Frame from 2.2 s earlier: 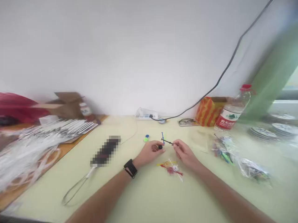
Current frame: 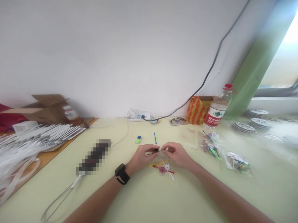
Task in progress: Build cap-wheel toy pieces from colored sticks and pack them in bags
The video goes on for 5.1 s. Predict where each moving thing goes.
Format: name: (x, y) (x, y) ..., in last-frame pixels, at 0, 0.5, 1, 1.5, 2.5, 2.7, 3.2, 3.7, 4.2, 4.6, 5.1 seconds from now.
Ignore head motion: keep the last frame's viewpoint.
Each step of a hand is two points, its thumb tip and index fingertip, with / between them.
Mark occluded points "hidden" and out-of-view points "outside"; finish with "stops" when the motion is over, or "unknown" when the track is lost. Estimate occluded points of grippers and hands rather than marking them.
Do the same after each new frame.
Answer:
black plastic stick: (154, 153) (155, 152) (160, 151) (158, 147) (152, 140) (150, 139) (159, 149) (152, 139) (157, 148) stops
black round cap: (156, 150) (156, 150) (158, 149) (157, 147) (150, 141) (149, 140) (158, 149) (144, 142) (143, 142) hidden hidden
yellow plastic stick: (156, 164) (156, 164) (156, 164) (156, 164) (156, 164) (156, 164) (156, 164) (156, 164) (153, 149) (151, 138) (149, 140)
yellow round cap: (159, 164) (159, 164) (159, 164) (159, 164) (159, 164) (159, 164) (159, 164) (159, 164) (154, 151) (149, 141) (149, 141)
left hand: (159, 154)/(161, 149) (160, 153)/(162, 152) (157, 150)/(158, 145) (156, 147)/(157, 145) (151, 141)/(150, 141) (149, 141)/(147, 141) (156, 153)/(159, 151) (145, 144)/(146, 142) (162, 162)/(162, 166) (148, 139)/(150, 142) (151, 141)/(150, 141)
right hand: (163, 151)/(162, 152) (163, 151)/(162, 153) (165, 146)/(163, 140) (165, 145)/(169, 159) (160, 155)/(160, 155) (159, 159)/(159, 157) (159, 152)/(159, 150) (149, 137)/(150, 129) (164, 142)/(164, 142) (150, 142)/(149, 141) (150, 143)/(151, 141)

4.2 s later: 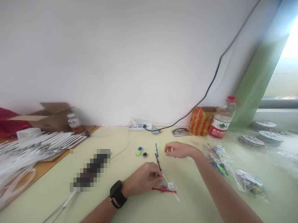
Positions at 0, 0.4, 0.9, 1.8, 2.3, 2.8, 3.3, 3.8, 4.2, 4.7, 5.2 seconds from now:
yellow plastic stick: (156, 163) (154, 150) (152, 153) (164, 152) hidden hidden hidden hidden (162, 155) hidden hidden
yellow round cap: (156, 165) (152, 154) (151, 154) (154, 159) (151, 150) stops
red plastic stick: (164, 190) (164, 190) (164, 190) (164, 190) (161, 170) (154, 154) (155, 155) (159, 151) stops
red round cap: (163, 188) (163, 188) (163, 188) (163, 188) (161, 171) (153, 152) (154, 154) (154, 159) (150, 155) stops
white plastic stick: (172, 188) (172, 188) (172, 188) (172, 188) (172, 188) (172, 188) (172, 188) (172, 188) (172, 188) (173, 190) (161, 153)
white round cap: (171, 185) (171, 185) (171, 185) (171, 185) (171, 185) (171, 185) (171, 185) (171, 185) (171, 185) (173, 186) (162, 168)
left hand: (164, 179)/(165, 183) (151, 151)/(152, 155) (153, 154)/(152, 153) (154, 162)/(155, 158) (149, 154)/(153, 150) (153, 156)/(153, 151) (153, 157)/(153, 153) (155, 160)/(157, 162) (150, 157)/(151, 157) (158, 166)/(162, 168) (162, 168)/(163, 160)
right hand: (167, 155)/(167, 155) (153, 154)/(151, 153) (152, 155)/(153, 154) (164, 160)/(165, 159) (164, 171)/(160, 173) (152, 153)/(153, 152) (152, 154)/(153, 153) (160, 153)/(157, 148) (174, 188)/(166, 180) (175, 194)/(171, 186) (161, 161)/(163, 159)

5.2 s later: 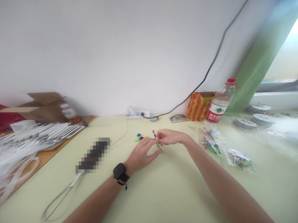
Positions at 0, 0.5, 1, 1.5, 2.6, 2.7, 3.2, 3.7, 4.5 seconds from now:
white plastic stick: (158, 138) (150, 139) (153, 136) (159, 138) hidden hidden hidden hidden hidden
white round cap: (159, 151) (151, 139) (150, 142) (142, 145) hidden hidden hidden hidden hidden
left hand: (159, 151)/(160, 144) (152, 143)/(153, 141) (150, 143)/(152, 143) (147, 145)/(149, 143) (148, 145)/(145, 134) (148, 145)/(145, 133) (150, 146)/(145, 132) (147, 141)/(146, 135) (151, 147)/(153, 137)
right hand: (159, 145)/(160, 143) (153, 140)/(150, 139) (154, 138)/(153, 138) (160, 137)/(159, 134) (149, 146)/(144, 141) (149, 145)/(144, 139) (154, 139)/(150, 133) (157, 140)/(153, 136) (158, 141)/(157, 138)

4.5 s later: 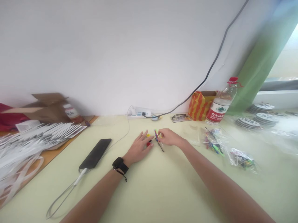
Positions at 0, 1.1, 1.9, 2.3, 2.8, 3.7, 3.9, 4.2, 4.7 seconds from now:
black plastic stick: (160, 146) hidden (157, 144) (157, 145) (155, 143) (154, 145) (154, 145) hidden hidden
yellow plastic stick: hidden hidden (159, 144) hidden hidden (164, 143) (165, 144) (167, 145) hidden
blue plastic stick: (156, 137) hidden (156, 138) (155, 139) (153, 137) (158, 140) (158, 140) (158, 140) (160, 142)
left hand: (152, 146)/(154, 137) (150, 142)/(145, 130) (152, 145)/(151, 134) (160, 152)/(156, 133) (158, 150)/(157, 142) (157, 151)/(160, 147) (157, 150)/(159, 147) (158, 150)/(160, 151) (158, 151)/(159, 151)
right hand: (160, 140)/(158, 137) (154, 143)/(147, 138) (158, 138)/(155, 134) (158, 139)/(154, 141) (156, 140)/(151, 137) (161, 138)/(159, 137) (164, 144)/(162, 139) (162, 142)/(161, 139) (160, 139)/(159, 140)

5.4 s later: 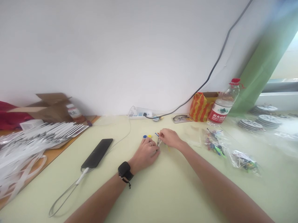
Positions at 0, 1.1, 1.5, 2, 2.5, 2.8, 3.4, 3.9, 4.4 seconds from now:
yellow plastic stick: hidden hidden (166, 146) (159, 147) (156, 143) (155, 144) hidden hidden (152, 144)
red plastic stick: hidden (163, 140) (160, 142) (157, 145) hidden hidden hidden hidden (150, 143)
blue plastic stick: (159, 136) (164, 144) (163, 145) (158, 147) (154, 144) (154, 144) hidden hidden (151, 146)
green plastic stick: hidden (166, 145) (163, 145) (159, 146) (157, 145) (156, 144) hidden hidden (153, 143)
empty clear plastic bag: (196, 136) (196, 136) (196, 136) (196, 136) (196, 136) (196, 136) (192, 137) (169, 139) (171, 135)
left hand: (159, 151)/(160, 153) (152, 152)/(158, 149) (159, 152)/(161, 147) (156, 152)/(159, 144) (155, 147)/(155, 138) (153, 146)/(150, 133) (166, 145)/(164, 136) (158, 143)/(157, 136) (151, 121)/(153, 119)
right hand: (161, 138)/(161, 139) (165, 140)/(161, 140) (168, 142)/(165, 143) (161, 142)/(157, 143) (158, 140)/(153, 138) (157, 139)/(153, 134) (184, 137)/(181, 132) (163, 139)/(161, 132) (173, 138)/(174, 133)

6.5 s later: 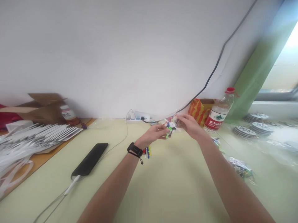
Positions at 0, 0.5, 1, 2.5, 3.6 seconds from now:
clear toy-parts bag: (170, 126) (170, 139) (173, 134) (175, 134) (178, 124)
bunch of colored sticks and caps: (170, 128) (170, 140) (173, 136) (175, 135) (170, 144)
left hand: (170, 130)/(171, 133) (169, 133)/(164, 139) (171, 130)/(169, 133) (173, 145)/(170, 134) (168, 148)/(166, 146)
right hand: (177, 116)/(176, 119) (175, 139)/(171, 135) (173, 129)/(174, 132) (171, 125)/(175, 130) (177, 118)/(179, 118)

